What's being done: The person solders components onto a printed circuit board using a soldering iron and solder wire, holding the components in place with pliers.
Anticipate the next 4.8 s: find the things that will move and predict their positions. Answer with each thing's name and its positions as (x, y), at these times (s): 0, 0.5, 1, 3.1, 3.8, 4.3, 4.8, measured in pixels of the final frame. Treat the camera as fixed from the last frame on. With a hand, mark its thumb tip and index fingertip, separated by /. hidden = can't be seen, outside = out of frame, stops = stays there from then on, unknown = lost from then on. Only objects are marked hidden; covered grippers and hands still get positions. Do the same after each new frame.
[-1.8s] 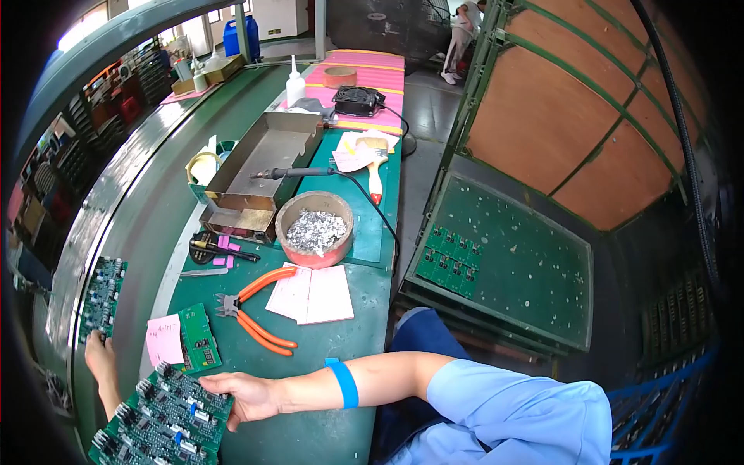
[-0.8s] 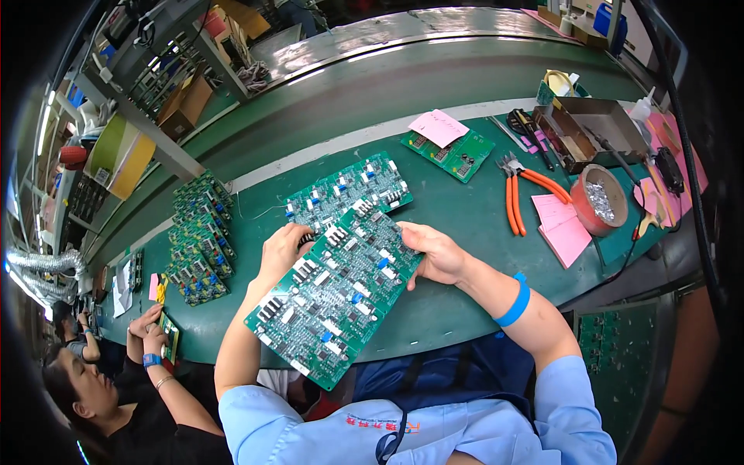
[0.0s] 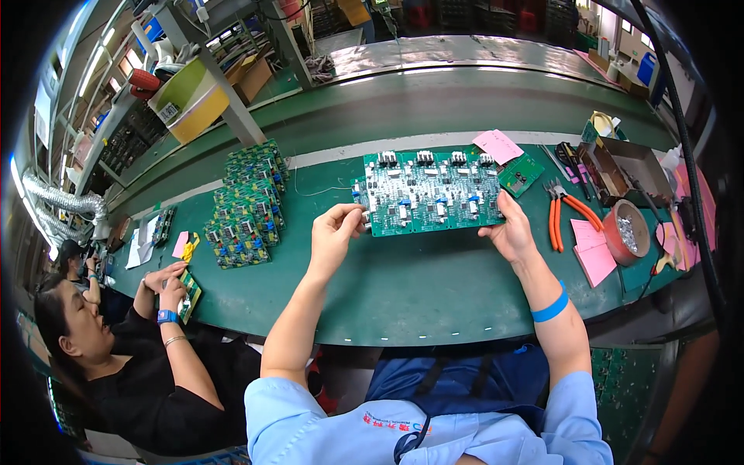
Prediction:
green circuit board panel with digit displays: (434, 193) (417, 228) (414, 225) hidden (422, 221) (452, 248) (473, 266)
left hand: (361, 212)/(364, 212) (331, 206)/(387, 227) (328, 207)/(376, 201) unknown
right hand: (504, 190)/(486, 187) (486, 265)/(487, 243) (491, 213)/(483, 193) unknown

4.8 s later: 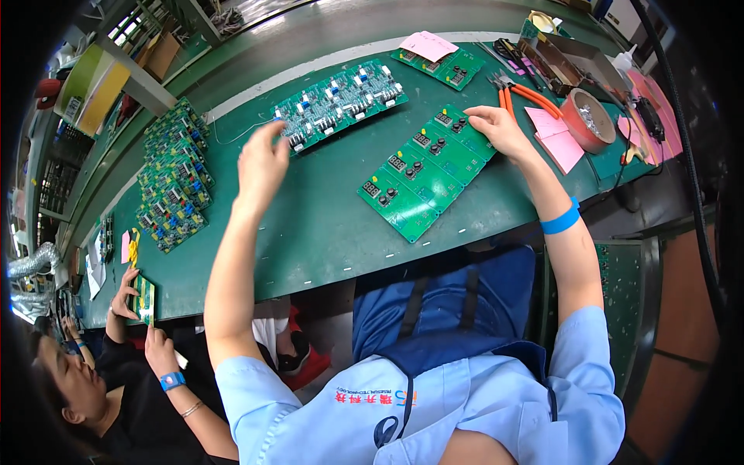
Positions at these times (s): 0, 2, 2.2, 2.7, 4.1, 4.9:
green circuit board panel with digit displays: (428, 172) (445, 169) (464, 175) (457, 169) (462, 157) (456, 171)
solder wire: (222, 143) (287, 89) (316, 99) hidden hidden (308, 161)
left hand: (289, 142)/(287, 128) (279, 116)/(281, 106) (363, 198)/(370, 194) (395, 290)/(410, 280) (389, 277)/(409, 260) (402, 234)/(405, 207)
right hand: (469, 120)/(464, 115) (435, 253)/(439, 216) (428, 256)/(435, 213) (432, 264)/(434, 224) (435, 260)/(434, 240) (441, 253)/(449, 219)

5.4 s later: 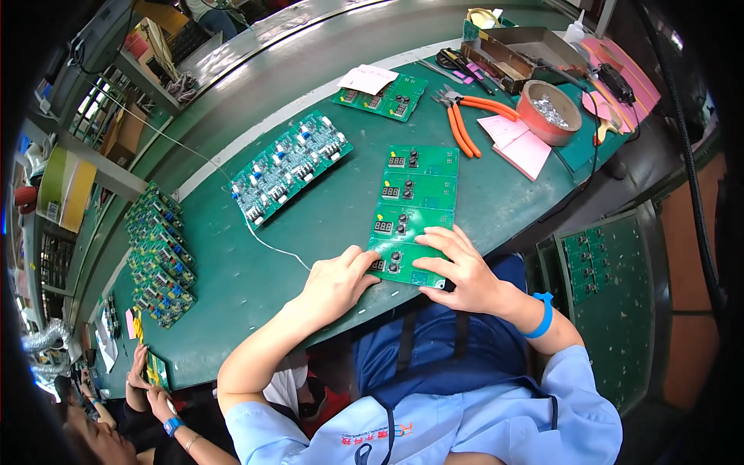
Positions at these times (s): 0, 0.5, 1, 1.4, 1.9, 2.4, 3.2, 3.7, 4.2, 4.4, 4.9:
green circuit board panel with digit displays: (415, 214) (410, 194) (408, 188) stops
soldering iron: (560, 74) (560, 74) (552, 71) (576, 68) (547, 69) (575, 76) (524, 282) (508, 293) (494, 309) (499, 305) (514, 291)
solder wire: (260, 242) (270, 245) (270, 244) (268, 243) (263, 256) (260, 244) (275, 246) stops
left hand: (376, 281)/(375, 259) (389, 269)/(384, 248) (398, 267)/(388, 245) (374, 249)/(372, 243) (378, 257)/(387, 238) (386, 259)/(384, 252) (395, 266)/(385, 266) unknown
right hand: (428, 289)/(422, 264) (460, 236)/(454, 205) (579, 76)/(560, 81) (596, 75)/(584, 71) (528, 57)/(527, 66) (550, 63)/(548, 64) (494, 273)/(495, 265) (469, 285)/(476, 273) (453, 301)/(467, 283) (456, 297)/(468, 277) (482, 285)/(489, 267)

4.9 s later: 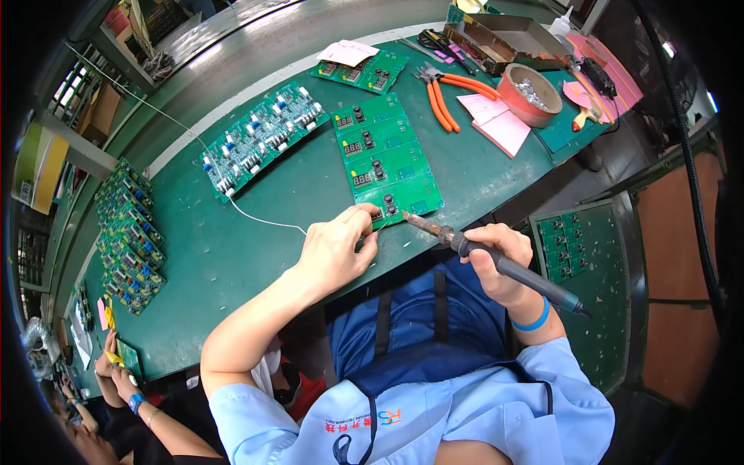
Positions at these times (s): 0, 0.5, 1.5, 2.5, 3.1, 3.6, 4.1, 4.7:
green circuit board panel with digit displays: (386, 159) (384, 159) (385, 159) (384, 160) (386, 161) (382, 170) (384, 165) (293, 124)
soldering iron: (498, 260) (510, 248) (577, 110) (546, 57) stops
solder wire: (245, 214) (245, 214) (247, 218) (247, 224) (248, 224) (187, 238) stops
left hand: (370, 237)/(362, 235) (372, 240)/(364, 239) (374, 243)/(364, 243) (373, 253)/(368, 249) (373, 250)/(368, 246) (323, 284)/(317, 253) (368, 242)/(365, 215) (257, 183)/(252, 151)
right hand: (465, 255)/(470, 237) (491, 240)/(488, 224) (576, 99)/(576, 101) (570, 61)/(553, 60) (565, 70)/(549, 61) (390, 96)/(393, 91) (393, 102)/(393, 97) (374, 92)/(378, 90)

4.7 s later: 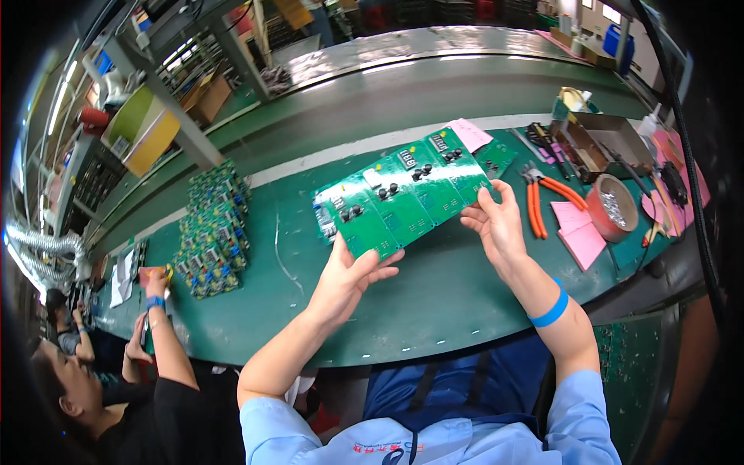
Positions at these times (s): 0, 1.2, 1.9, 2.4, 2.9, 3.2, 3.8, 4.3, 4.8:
green circuit board panel with digit displays: (405, 194) (400, 221) (407, 221) (404, 220) (404, 219) (405, 220) (402, 231) stops
left hand: (370, 248)/(367, 212) (351, 247)/(361, 240) (363, 251)/(369, 250) (358, 251)/(364, 249) (354, 251)/(361, 247) (353, 246)/(366, 243) (359, 247)/(372, 240) (364, 252)/(375, 241) (329, 232)/(369, 230)
right hand: (482, 187)/(485, 183) (475, 203)/(452, 198) (481, 198)/(454, 200) stops

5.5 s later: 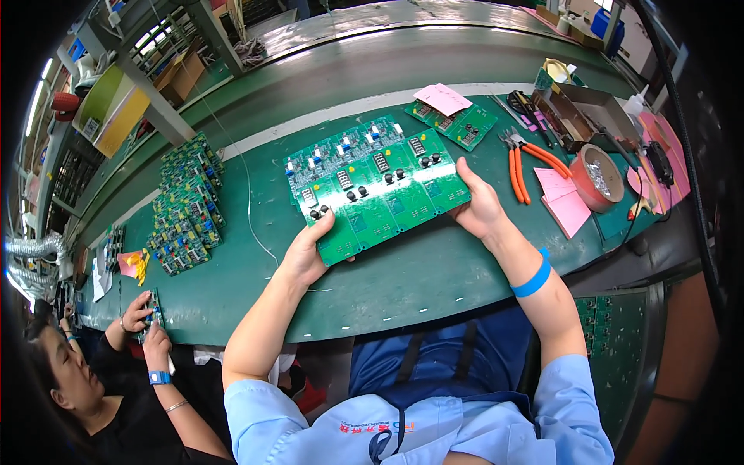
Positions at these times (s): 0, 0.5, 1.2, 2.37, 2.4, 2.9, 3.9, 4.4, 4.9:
green circuit board panel with digit displays: (381, 195) (384, 193) (381, 194) (383, 192) (383, 192) (410, 222) (400, 217) stops
left hand: (329, 212)/(349, 206) (342, 223)/(349, 209) (339, 222)/(346, 210) (350, 228)/(351, 208) (351, 227)/(349, 205) (355, 245)/(365, 223) (350, 232)/(359, 209) (347, 228)/(357, 208) (347, 225)/(357, 207)
right hand: (462, 158)/(434, 163) (462, 159)/(432, 164) (463, 159)/(432, 165) (467, 154)/(437, 160) (468, 154)/(437, 159) (476, 148)/(433, 154) (453, 170)/(438, 163) (450, 175)/(437, 168) (456, 164)/(440, 166)

